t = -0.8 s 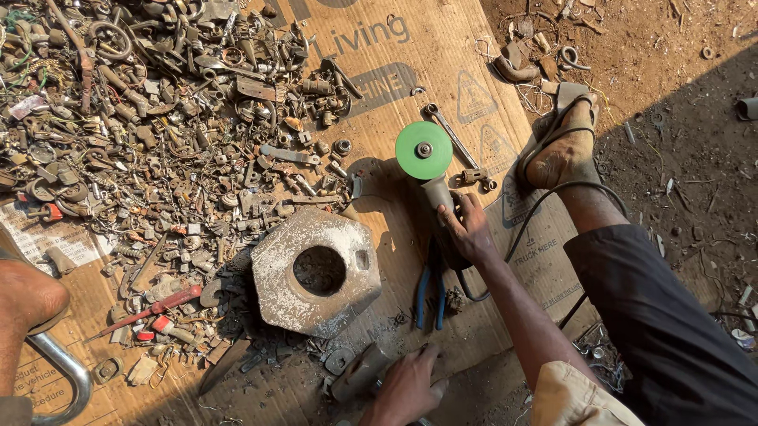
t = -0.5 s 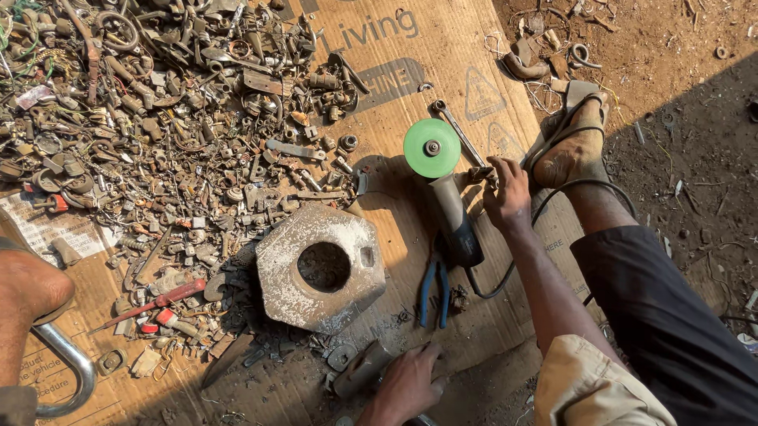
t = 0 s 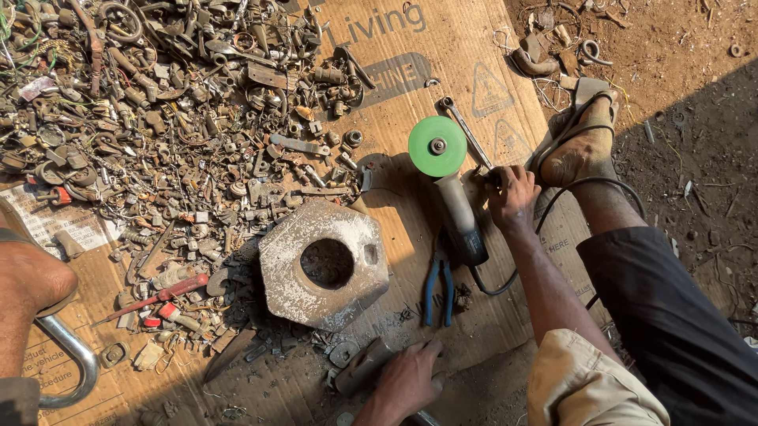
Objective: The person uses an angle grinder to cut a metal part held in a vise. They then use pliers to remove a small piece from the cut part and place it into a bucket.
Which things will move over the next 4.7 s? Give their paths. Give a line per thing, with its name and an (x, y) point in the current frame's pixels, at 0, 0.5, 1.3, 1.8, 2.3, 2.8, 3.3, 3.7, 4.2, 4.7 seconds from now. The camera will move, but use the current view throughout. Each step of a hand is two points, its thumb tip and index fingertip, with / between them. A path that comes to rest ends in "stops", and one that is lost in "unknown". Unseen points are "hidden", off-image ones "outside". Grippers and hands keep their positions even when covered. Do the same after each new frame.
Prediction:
small cylindrical metal fitting: (491, 178) (458, 291) outside (361, 422) outside outside outside outside (332, 331) (331, 332)
left hand: (439, 379)/(441, 344) (404, 377)/(394, 344) outside outside outside outside outside outside (341, 358)/(324, 341) (340, 365)/(317, 337)
right hand: (478, 173)/(490, 149) (458, 315)/(441, 283) outside outside outside/(378, 419) outside/(379, 413) outside/(376, 422) outside/(376, 417) outside/(383, 404) outside/(369, 402)

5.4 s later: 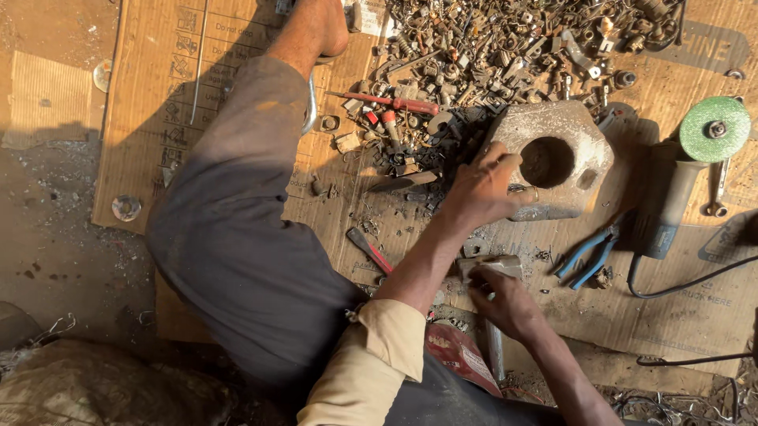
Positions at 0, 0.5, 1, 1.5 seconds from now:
left hand: (536, 193)/(525, 146) (440, 77)/(431, 71) (454, 107)/(458, 98) (451, 108)/(454, 88)
right hand: (461, 281)/(463, 266) (382, 288)/(382, 263) (584, 263)/(586, 254) (552, 267)/(549, 255)

